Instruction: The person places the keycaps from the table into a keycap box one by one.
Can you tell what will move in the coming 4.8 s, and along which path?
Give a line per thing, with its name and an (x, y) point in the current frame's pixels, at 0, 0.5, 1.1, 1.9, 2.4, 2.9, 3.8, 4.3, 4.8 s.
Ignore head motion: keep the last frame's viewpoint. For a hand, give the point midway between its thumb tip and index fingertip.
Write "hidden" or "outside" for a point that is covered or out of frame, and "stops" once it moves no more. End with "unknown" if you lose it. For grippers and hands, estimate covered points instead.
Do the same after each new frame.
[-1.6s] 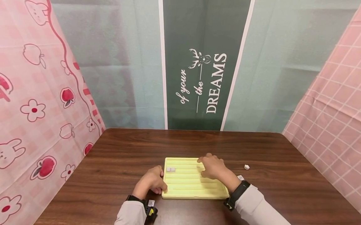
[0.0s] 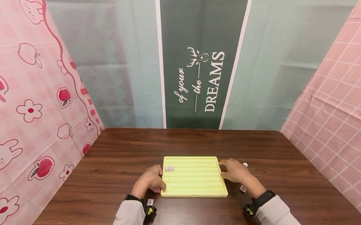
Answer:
right hand: (225, 171) (230, 174) (233, 176) (239, 179) (239, 179) (238, 176) (237, 171) stops

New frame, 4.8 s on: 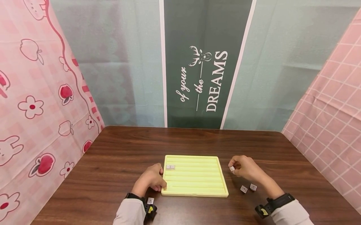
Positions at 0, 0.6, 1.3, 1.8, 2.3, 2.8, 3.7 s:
small white keycap: (232, 168) (230, 169) (227, 168) (227, 165) (224, 165) (223, 165) (216, 165)
right hand: (237, 172) (233, 172) (231, 169) (230, 169) (228, 167) (228, 168) (221, 169)

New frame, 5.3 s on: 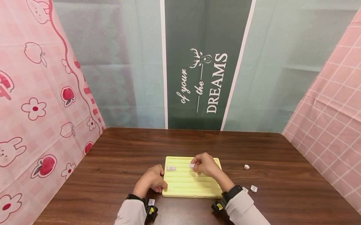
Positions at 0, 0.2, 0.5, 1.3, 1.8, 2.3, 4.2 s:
small white keycap: (192, 166) (189, 166) (187, 165) (181, 168) (178, 168) stops
right hand: (196, 169) (194, 170) (191, 169) (185, 172) (183, 173) (183, 173) (196, 166)

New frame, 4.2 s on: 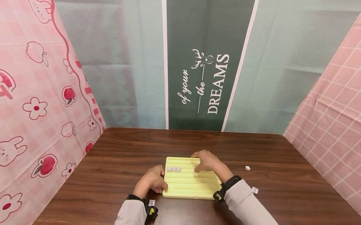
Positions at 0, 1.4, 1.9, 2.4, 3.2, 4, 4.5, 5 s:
small white keycap: (248, 168) hidden hidden hidden hidden (242, 166) (241, 168) (236, 169)
right hand: (197, 167) (229, 166) (236, 163) (241, 166) (250, 172) (249, 169) (246, 172) (239, 172)

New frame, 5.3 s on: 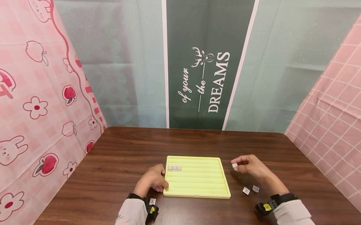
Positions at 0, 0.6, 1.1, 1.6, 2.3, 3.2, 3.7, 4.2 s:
small white keycap: (235, 165) (231, 163) (230, 164) (227, 164) (217, 165) (204, 165) (197, 166) (191, 167)
right hand: (238, 168) (236, 166) (235, 166) (232, 168) (221, 168) (209, 168) (201, 169) (196, 170)

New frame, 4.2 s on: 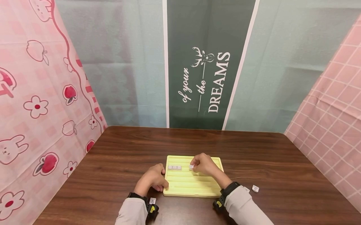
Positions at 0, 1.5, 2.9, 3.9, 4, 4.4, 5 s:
small white keycap: (191, 167) (184, 168) stops
right hand: (196, 170) (188, 171) (194, 171) (212, 175) (215, 177) (222, 181) (227, 183)

